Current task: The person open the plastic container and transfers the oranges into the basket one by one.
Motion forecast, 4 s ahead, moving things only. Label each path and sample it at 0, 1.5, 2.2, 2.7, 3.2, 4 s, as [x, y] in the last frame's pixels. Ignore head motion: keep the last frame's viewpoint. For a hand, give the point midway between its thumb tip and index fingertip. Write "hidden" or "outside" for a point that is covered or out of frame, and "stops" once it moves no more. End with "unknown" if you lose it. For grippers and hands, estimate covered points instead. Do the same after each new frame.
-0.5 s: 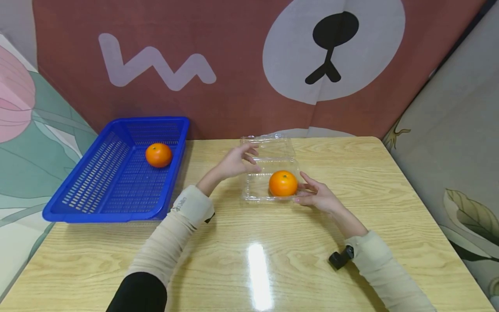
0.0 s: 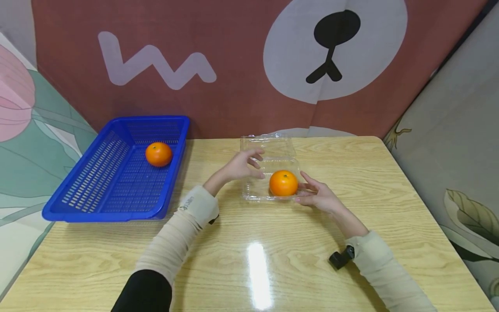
left hand: [267, 165] [284, 180] [287, 182] [286, 179] [286, 176] [289, 173]

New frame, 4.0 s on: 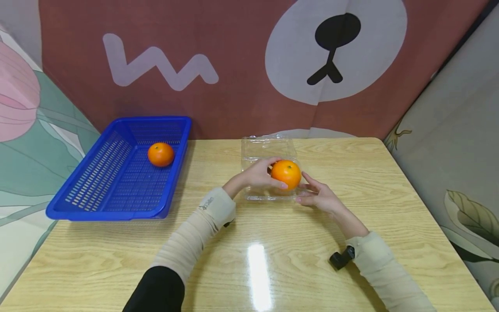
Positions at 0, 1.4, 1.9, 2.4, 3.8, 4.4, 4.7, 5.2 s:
orange: [286, 175] [285, 168] [283, 158] [279, 153] [260, 137] [244, 133] [235, 132] [219, 125]
left hand: [289, 174] [288, 166] [286, 156] [281, 151] [263, 135] [245, 132] [238, 131] [220, 124]

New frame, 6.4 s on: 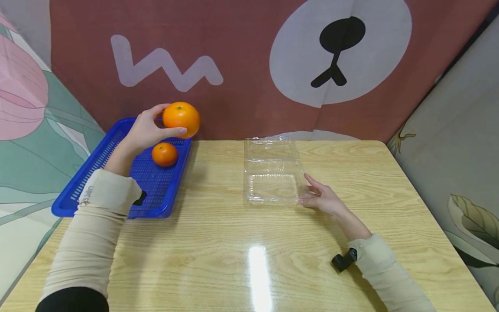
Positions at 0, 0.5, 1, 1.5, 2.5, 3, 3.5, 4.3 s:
orange: [181, 120] [168, 121] [157, 126] [150, 124] [129, 132] [131, 140] [132, 148] [136, 156]
left hand: [182, 117] [168, 118] [157, 122] [149, 121] [129, 132] unknown

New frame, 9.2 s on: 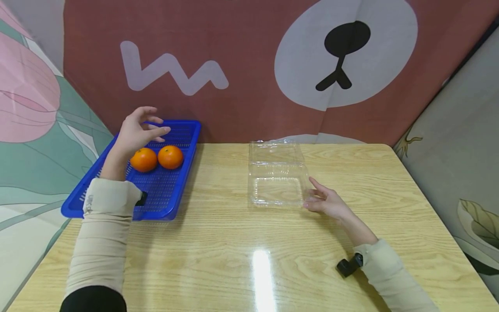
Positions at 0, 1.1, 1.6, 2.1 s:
left hand: [164, 119] [198, 114] [217, 123] [230, 138]

